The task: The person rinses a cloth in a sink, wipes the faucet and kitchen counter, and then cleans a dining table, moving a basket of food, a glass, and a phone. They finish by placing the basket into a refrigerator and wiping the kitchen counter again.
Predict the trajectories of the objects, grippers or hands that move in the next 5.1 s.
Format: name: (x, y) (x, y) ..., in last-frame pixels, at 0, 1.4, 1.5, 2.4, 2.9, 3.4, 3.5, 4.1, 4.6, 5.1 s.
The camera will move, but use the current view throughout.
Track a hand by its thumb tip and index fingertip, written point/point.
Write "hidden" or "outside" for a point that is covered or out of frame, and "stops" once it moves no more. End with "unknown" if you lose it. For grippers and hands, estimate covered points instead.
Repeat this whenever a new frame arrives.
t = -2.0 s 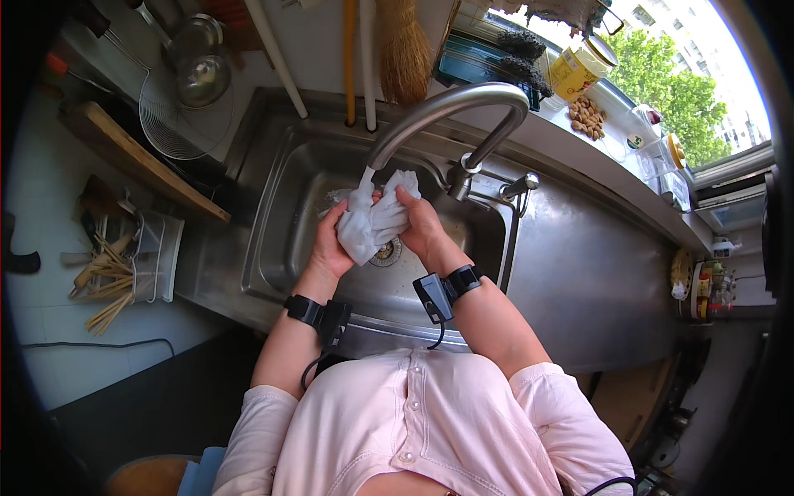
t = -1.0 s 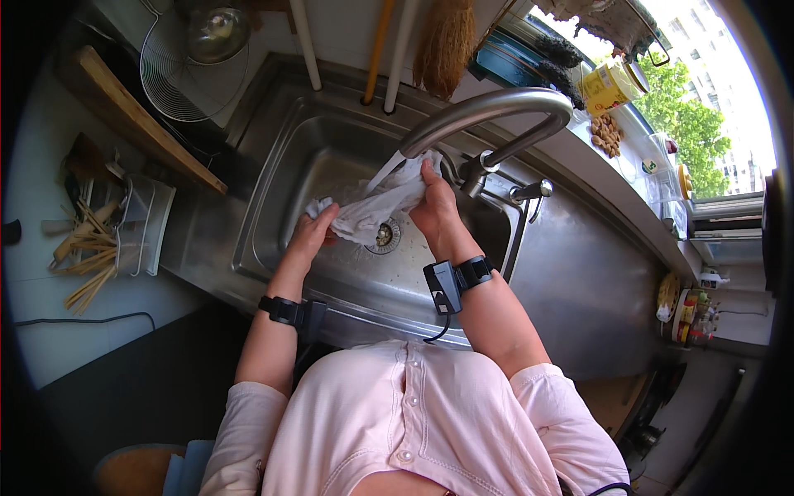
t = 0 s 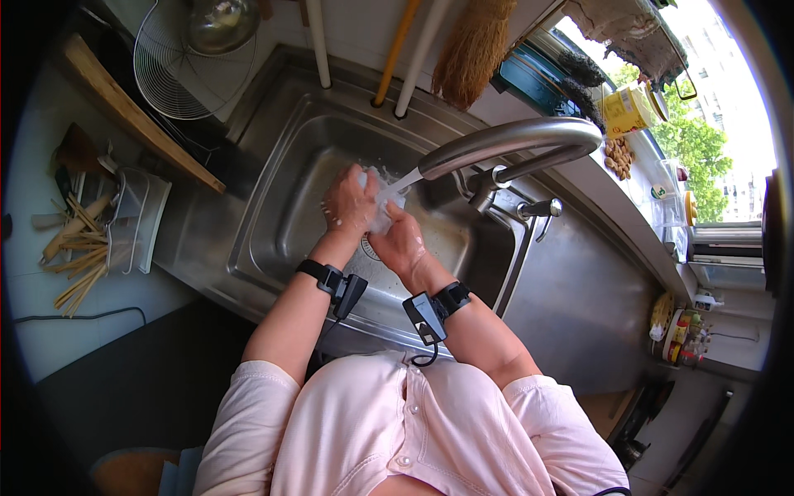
white cloth: (382, 202) (404, 222) (399, 216) (387, 208) (388, 209) (396, 218) (409, 204) (383, 214) (390, 232) (462, 233)
left hand: (384, 179)/(371, 183) (431, 236)/(415, 226) (425, 230)/(410, 221) (381, 234)/(378, 218) (396, 191)/(381, 190) (404, 188)/(389, 181) (415, 198)/(399, 192) (384, 202)/(385, 196) (388, 201)/(376, 196) (297, 255)/(295, 242)
right hand: (395, 193)/(374, 186) (399, 195)/(384, 191) (402, 198)/(384, 194) (439, 169)/(414, 168) (398, 194)/(376, 191) (408, 186)/(386, 184) (414, 179)/(389, 180) (412, 185)/(391, 193) (395, 210)/(381, 215) (459, 234)/(464, 225)

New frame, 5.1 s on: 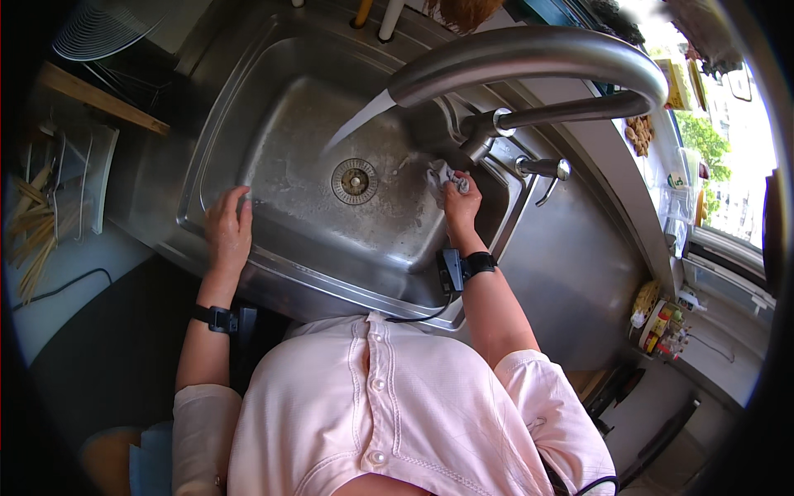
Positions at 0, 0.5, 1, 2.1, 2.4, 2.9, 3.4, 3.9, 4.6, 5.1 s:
white cloth: (444, 181) (374, 168) (380, 222) (374, 236) (339, 218) (398, 189) (403, 230) (419, 261) (404, 265) (436, 213)
left hand: (250, 203)/(247, 189) (238, 217)/(237, 206) (238, 215)/(239, 208) (238, 217)/(240, 211) (239, 218)/(240, 212) (239, 215)/(241, 208) (239, 218)/(240, 211) stops
right hand: (440, 182)/(446, 172) (382, 175)/(388, 159) (366, 237)/(374, 222) (380, 247)/(373, 241) (352, 236)/(345, 227) (393, 194)/(404, 177) (404, 240)/(405, 225) (422, 274)/(420, 272) (403, 268)/(397, 261) (430, 220)/(442, 207)

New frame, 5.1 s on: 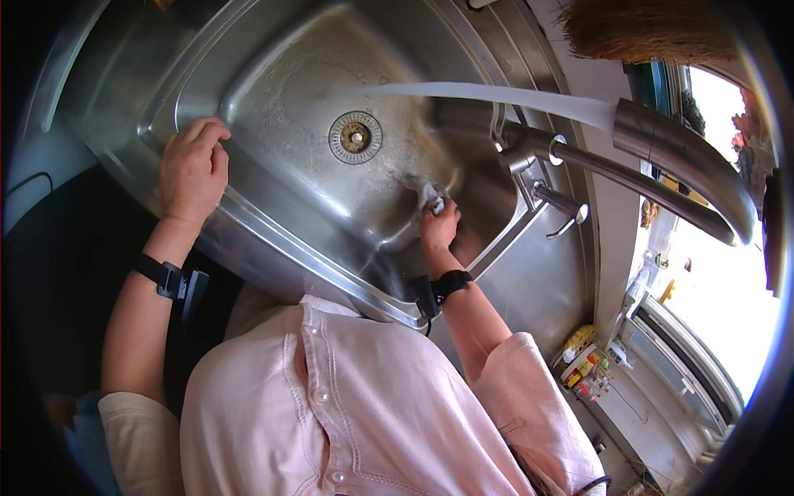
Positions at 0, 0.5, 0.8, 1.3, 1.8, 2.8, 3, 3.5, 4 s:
white cloth: (429, 198) (385, 89) (320, 116) (306, 63) (307, 154) (283, 121) (273, 90) (334, 180) (372, 160)
right hand: (422, 204)/(437, 195) (362, 104)/(395, 93) (330, 131)/(321, 105) (287, 91)/(297, 62) (326, 157)/(316, 153) (288, 149)/(268, 134) (276, 125)/(260, 103) (361, 189)/(353, 169) (385, 163)/(398, 153)

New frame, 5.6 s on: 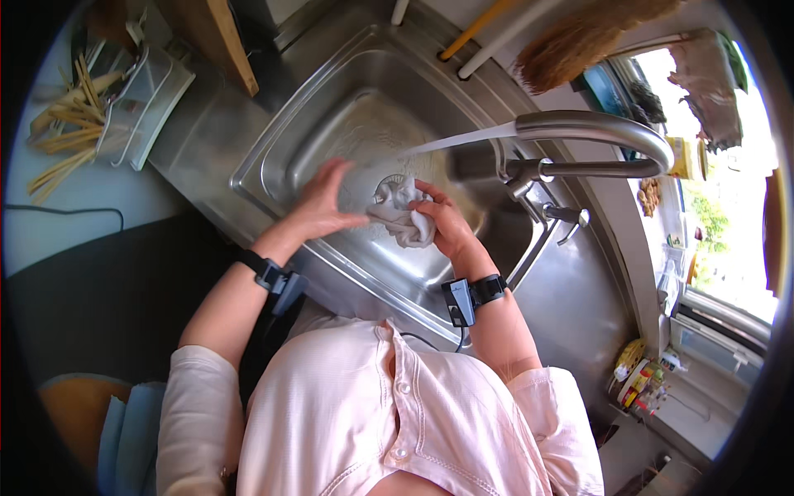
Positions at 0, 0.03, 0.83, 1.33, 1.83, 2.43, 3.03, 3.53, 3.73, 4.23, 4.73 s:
white cloth: (403, 213) (402, 209) (425, 183) (443, 177) (441, 182) (442, 180) (435, 174) (436, 182) (418, 185) (419, 170) (414, 189)
left hand: (348, 210)/(342, 169) (366, 212)/(360, 164) (413, 182)/(411, 149) (420, 164)/(421, 151) (412, 152)/(413, 157) (421, 175)/(416, 166) (403, 135)/(414, 144) (453, 194)/(442, 176) (434, 164)/(424, 160) (414, 140)/(410, 134) (431, 172)/(420, 164)
right hand: (414, 202)/(411, 186) (416, 201)/(411, 183) (447, 180)/(444, 169) (457, 176)/(460, 164) (461, 179)/(458, 164) (461, 178)/(453, 166) (463, 174)/(455, 161) (460, 163)/(439, 158) (438, 164)/(412, 156) (435, 156)/(421, 146) (427, 170)/(402, 163)

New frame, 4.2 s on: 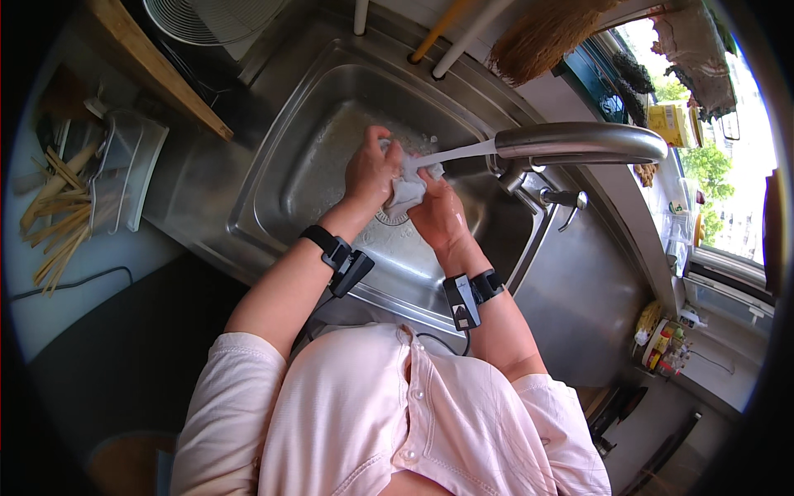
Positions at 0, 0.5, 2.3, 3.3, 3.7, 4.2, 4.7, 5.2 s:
white cloth: (408, 182) (406, 201) (417, 197) (404, 176) (416, 161) (386, 174) (405, 178) (404, 169)
left hand: (398, 152)/(394, 146) (421, 182)/(409, 175) (404, 202)/(411, 188) (397, 169)/(398, 157) (405, 150)/(414, 146) (344, 137)/(354, 119) (378, 179)/(389, 144) (403, 168)/(420, 135)
right hand: (422, 166)/(407, 157) (416, 180)/(390, 177) (437, 182)/(418, 173) (390, 208)/(392, 174) (386, 207)/(389, 170) (418, 178)/(402, 170) (459, 159)/(448, 156) (378, 205)/(386, 156)

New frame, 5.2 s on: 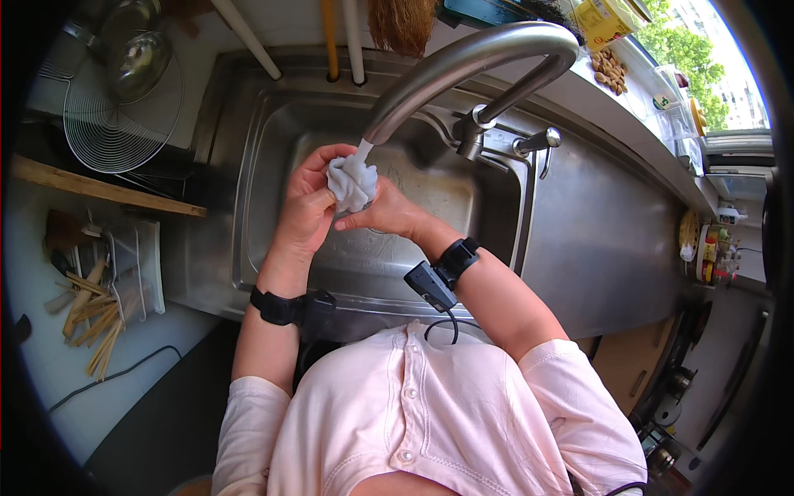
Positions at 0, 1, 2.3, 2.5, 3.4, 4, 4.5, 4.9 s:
white cloth: (351, 182) (363, 173) (384, 221) (440, 211) (438, 247) (426, 225) (426, 240) hidden
left hand: (344, 184)/(347, 147) (351, 177)/(355, 158) (390, 219)/(396, 227) (405, 215)/(413, 216) (428, 257)/(436, 234) (436, 240)/(424, 219) (419, 250)/(449, 233) (402, 226)/(394, 222)
right hand: (343, 223)/(338, 176) (353, 193)/(363, 162) (398, 207)/(392, 195) (446, 221)/(448, 209) (443, 255)/(440, 248) (437, 248)/(421, 228) (399, 275)/(391, 259) (405, 236)/(405, 230)

